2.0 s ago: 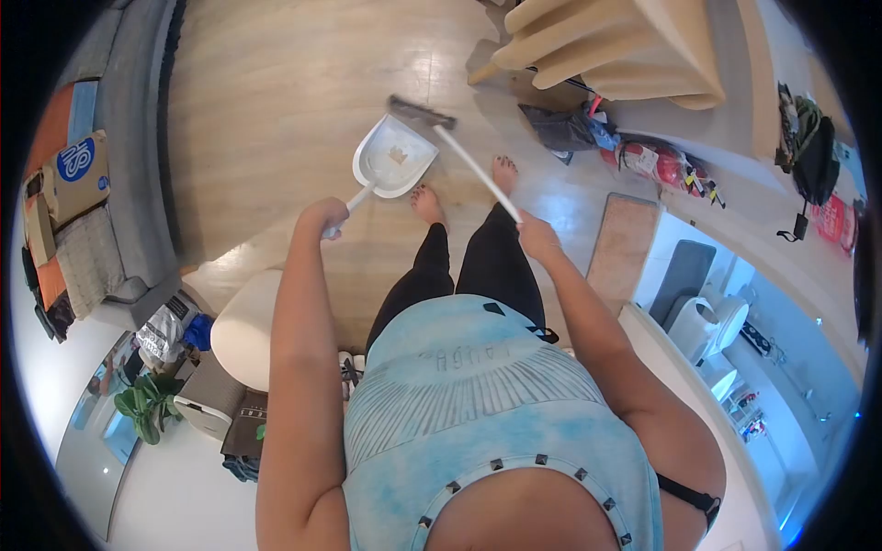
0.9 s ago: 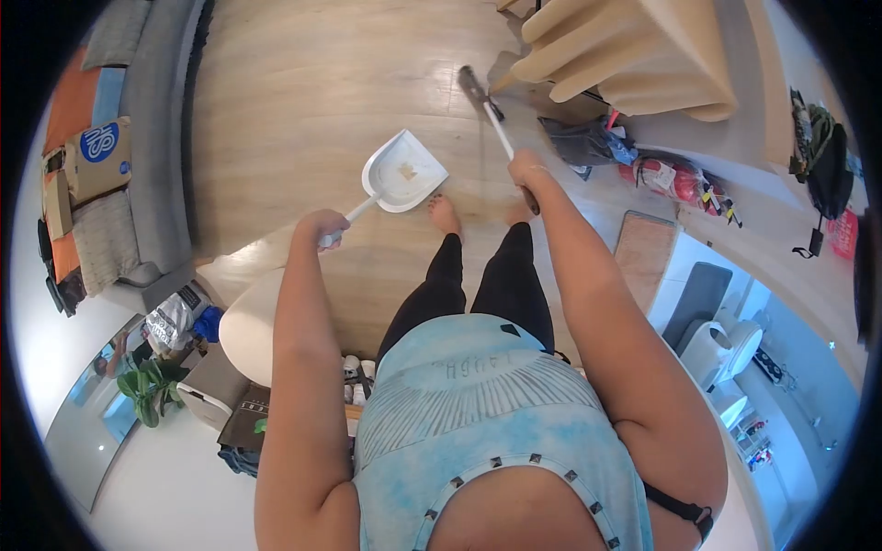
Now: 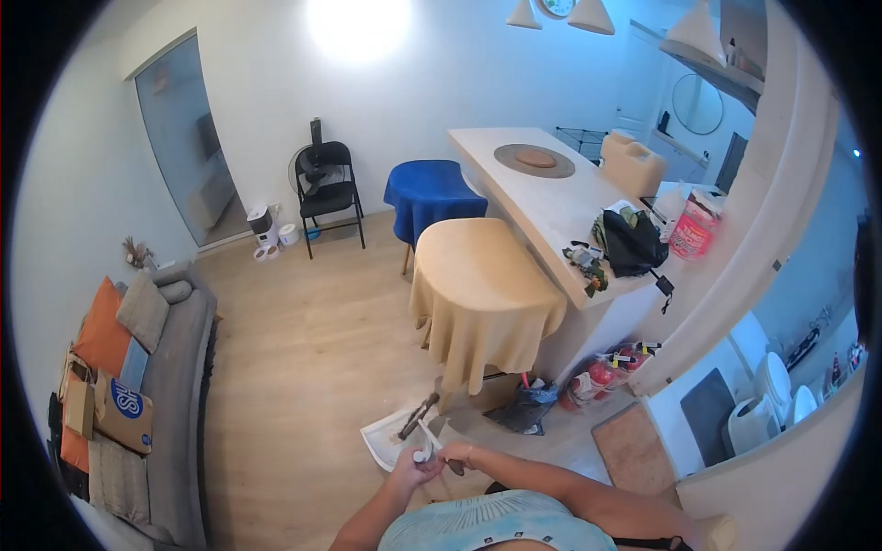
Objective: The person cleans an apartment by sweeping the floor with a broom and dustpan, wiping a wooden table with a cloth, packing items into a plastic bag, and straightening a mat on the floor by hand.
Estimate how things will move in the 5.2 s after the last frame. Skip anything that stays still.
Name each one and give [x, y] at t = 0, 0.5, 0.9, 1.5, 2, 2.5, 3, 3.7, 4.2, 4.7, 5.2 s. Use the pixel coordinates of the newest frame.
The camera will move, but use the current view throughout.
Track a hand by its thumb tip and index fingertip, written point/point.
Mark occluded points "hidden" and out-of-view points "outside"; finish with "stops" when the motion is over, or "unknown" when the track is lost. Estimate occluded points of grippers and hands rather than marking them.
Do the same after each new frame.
white long-handled dustpan: [393, 439] [409, 437] [390, 455] [321, 467] [334, 428] [346, 434] [344, 455] [346, 438] [358, 435] [363, 431] [351, 405]
broom with white handle and dark head: [429, 433] [448, 404] [426, 396] [402, 430] [384, 442] [399, 447] [395, 464] [398, 453] [400, 454] [396, 457] [394, 429]
green patchwork rag with yellow back: [587, 266] [587, 266] [587, 266] [587, 266] [587, 266] [587, 266] [587, 266] [582, 256] [608, 249] [601, 350] [529, 386]
left hand: [422, 448]/[429, 454] [444, 450]/[449, 453] [438, 464]/[442, 465] [387, 442]/[390, 442] [389, 441]/[392, 444] [413, 437]/[419, 439] [401, 457]/[397, 458] [397, 446]/[396, 450] [396, 446]/[393, 450] [383, 448]/[382, 451] [379, 426]/[378, 431]
right hand: [436, 455]/[440, 458] [465, 425]/[468, 427] [447, 409]/[449, 413] [413, 452]/[417, 454] [407, 468]/[413, 469] [419, 459]/[428, 464] [550, 309]/[553, 298] [584, 267]/[589, 260] [624, 241]/[624, 226] [608, 319]/[609, 324] [520, 372]/[522, 371]

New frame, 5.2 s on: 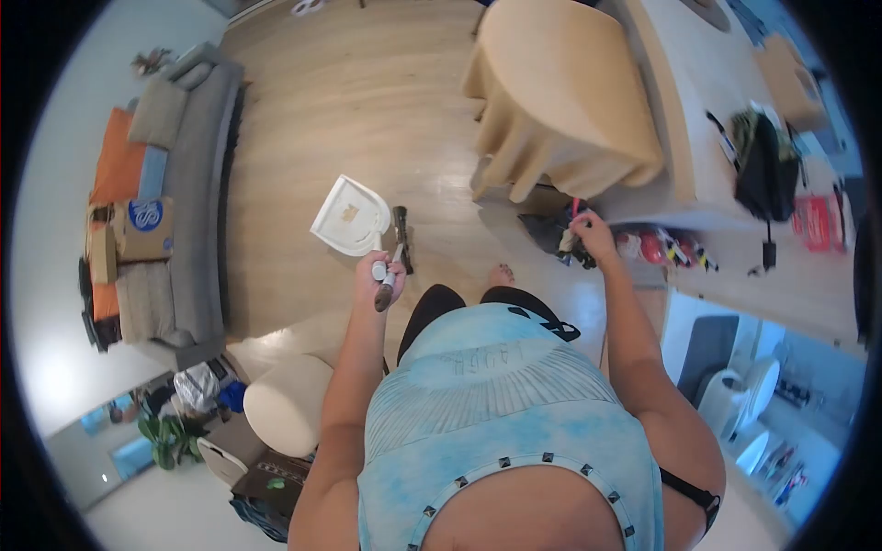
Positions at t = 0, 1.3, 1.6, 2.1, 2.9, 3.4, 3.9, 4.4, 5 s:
white long-handled dustpan: [351, 218] outside outside outside outside outside outside [761, 32] [797, 86]
broom with white handle and dark head: [398, 253] [327, 18] outside outside outside outside outside [751, 24] [789, 80]
green patchwork rag with yellow back: [576, 244] [420, 21] outside outside outside outside outside [757, 43] [826, 128]
left hand: [381, 248]/[379, 252] [325, 23]/[326, 28] outside outside outside outside outside [750, 22]/[748, 21] [790, 78]/[788, 77]
right hand: [574, 222]/[577, 219] [423, 15]/[432, 18] outside outside outside outside outside [760, 46]/[763, 52] [831, 132]/[833, 139]

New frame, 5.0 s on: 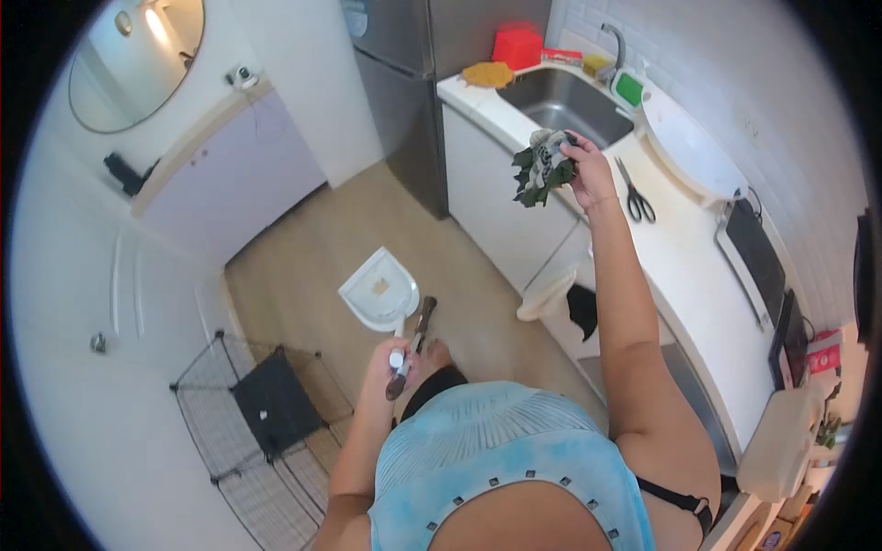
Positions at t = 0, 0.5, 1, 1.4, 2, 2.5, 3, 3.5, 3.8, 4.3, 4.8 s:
white long-handled dustpan: [380, 291] [371, 162] [386, 134] [396, 131] [390, 126] [361, 160] [352, 169] [368, 158] [365, 162] [328, 196] [258, 261]
broom with white handle and dark head: [416, 342] [394, 199] [415, 159] [422, 153] [415, 152] [388, 182] [377, 193] [388, 191] [385, 195] [355, 222] [303, 252]
green patchwork rag with yellow back: [543, 167] [543, 44] [520, 33] stops
red and grey patchwork rag with yellow back: [487, 74] [487, 74] [487, 74] [480, 72] [465, 65] [502, 112] [540, 154] [535, 134] [598, 8] [417, 137] [315, 168]
left hand: [402, 340]/[405, 348] [383, 199]/[384, 204] [404, 160]/[406, 163] [422, 153]/[418, 158] [412, 153]/[410, 159] [384, 179]/[383, 184] [374, 193]/[371, 197] [378, 186]/[374, 190] [379, 191]/[375, 196] [344, 216]/[344, 221] [293, 243]/[293, 249]
right hand: [562, 141]/[562, 129] [545, 15]/[552, 14] [514, 38]/[515, 36] [477, 70]/[480, 63] [468, 55]/[472, 53] [526, 91]/[523, 89] [552, 123]/[551, 114] [557, 102]/[560, 95] [572, 43]/[579, 39] [427, 106]/[426, 106] [314, 146]/[314, 143]

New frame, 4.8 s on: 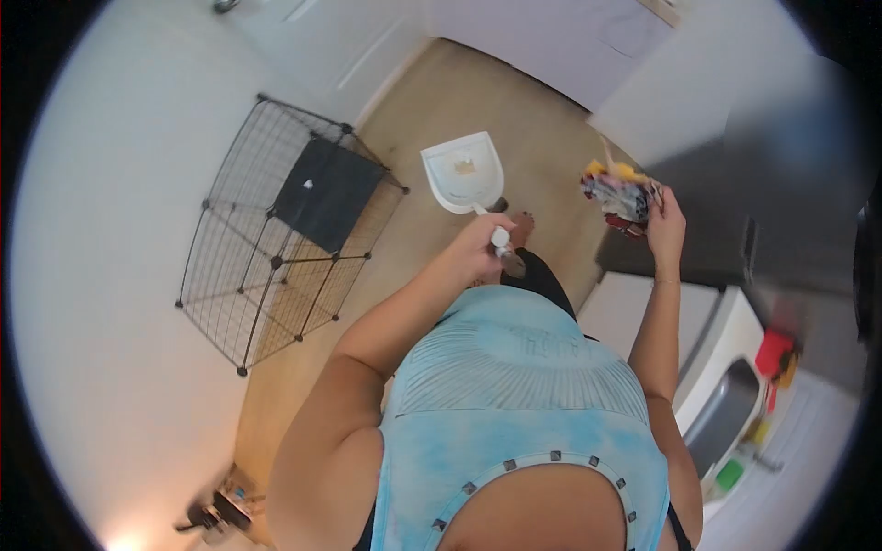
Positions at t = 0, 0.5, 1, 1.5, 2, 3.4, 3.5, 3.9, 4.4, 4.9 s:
white long-handled dustpan: [463, 174] [433, 142] [412, 106] [372, 101] [364, 100] [268, 149] [272, 153] [282, 169] [296, 175] [285, 178]
broom with white handle and dark head: [503, 241] [483, 178] [466, 118] [428, 105] [417, 99] [297, 163] [298, 169] [299, 199] [306, 202] [257, 222]
red and grey patchwork rag with yellow back: [619, 194] [564, 52] outside [234, 20] [237, 13] [211, 22] stops
white panel door with silver knob: [331, 41] [331, 41] [331, 41] outside outside outside outside [286, 4] [273, 5] outside
left hand: [510, 218]/[502, 223] [480, 97]/[473, 103] [425, 32]/[422, 38] [375, 9]/[375, 13] outside/[351, 2] [228, 104]/[229, 106] [229, 114]/[229, 116] [228, 146]/[231, 149] [236, 158]/[241, 163] [220, 159]/[222, 164]
right hand: [650, 193]/[653, 187] [559, 10]/[556, 13] outside [215, 3]/outside [209, 9]/[211, 9] [189, 26]/[193, 21] stops

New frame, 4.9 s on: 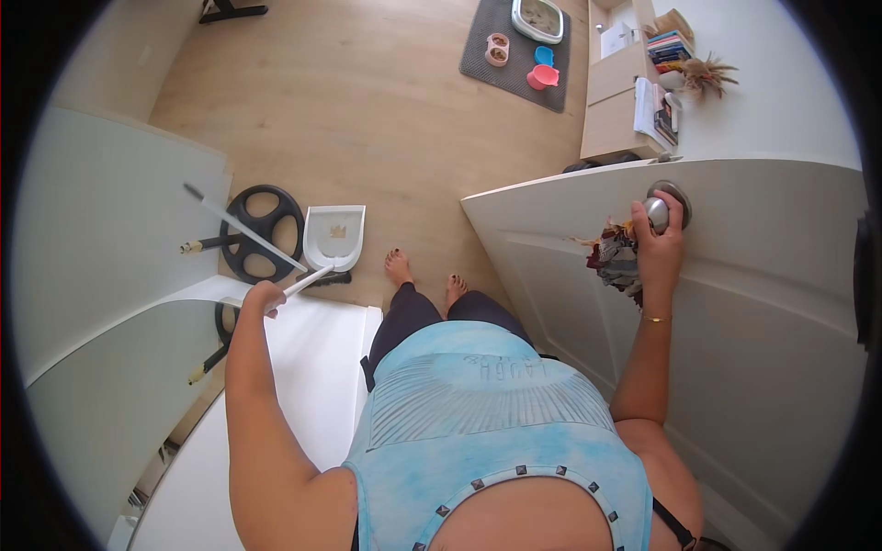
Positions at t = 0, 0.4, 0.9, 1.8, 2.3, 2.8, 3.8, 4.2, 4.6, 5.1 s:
broom with white handle and dark head: [259, 240] [302, 189] stops
red and grey patchwork rag with yellow back: [616, 259] [619, 259] [618, 273] [357, 192] [338, 95] outside outside hidden hidden hidden
white panel door with silver knob: [648, 303] [649, 308] [696, 312] [654, 285] [655, 224] [530, 54] hidden hidden hidden hidden
left hand: [281, 299]/[278, 300] [279, 282]/[278, 282] [309, 251]/[298, 244] [360, 191]/[351, 192] [332, 86]/[338, 106] outside outside outside outside outside
right hand: [642, 202]/[657, 195] [634, 200]/[651, 191] [651, 231]/[690, 205] [542, 185]/[548, 172] [542, 175]/[545, 178] [506, 148]/[509, 157] outside unknown

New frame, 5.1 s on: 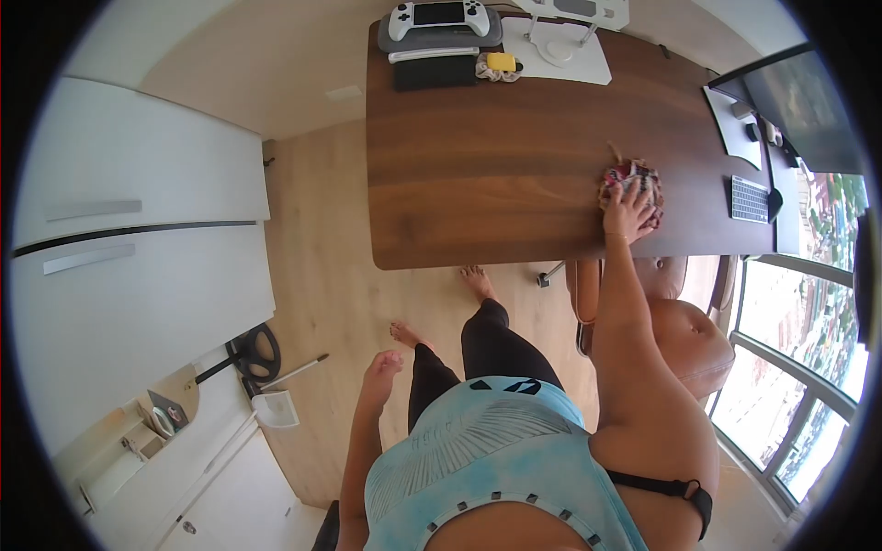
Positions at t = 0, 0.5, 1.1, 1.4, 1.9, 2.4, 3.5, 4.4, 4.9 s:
red and grey patchwork rag with yellow back: [631, 194] [389, 176] [398, 230] [320, 268] [373, 362] hidden hidden hidden hidden
white panel door with silver knob: [237, 512] [237, 512] [237, 512] [237, 512] [237, 512] [237, 512] [216, 544] outside outside
left hand: [395, 355]/[399, 351] [399, 341]/[405, 339] [414, 315]/[418, 308] [375, 396]/[377, 391] [308, 517]/[303, 511] outside/[311, 549] [190, 528]/[190, 534] outside outside
right hand: [610, 180]/[632, 173] [393, 202]/[383, 173] [411, 250]/[396, 235] [364, 265]/[336, 260] [310, 389]/[299, 380] [310, 400]/[309, 392] [237, 469]/[236, 462] [231, 492]/[232, 485] [236, 511]/[236, 507]

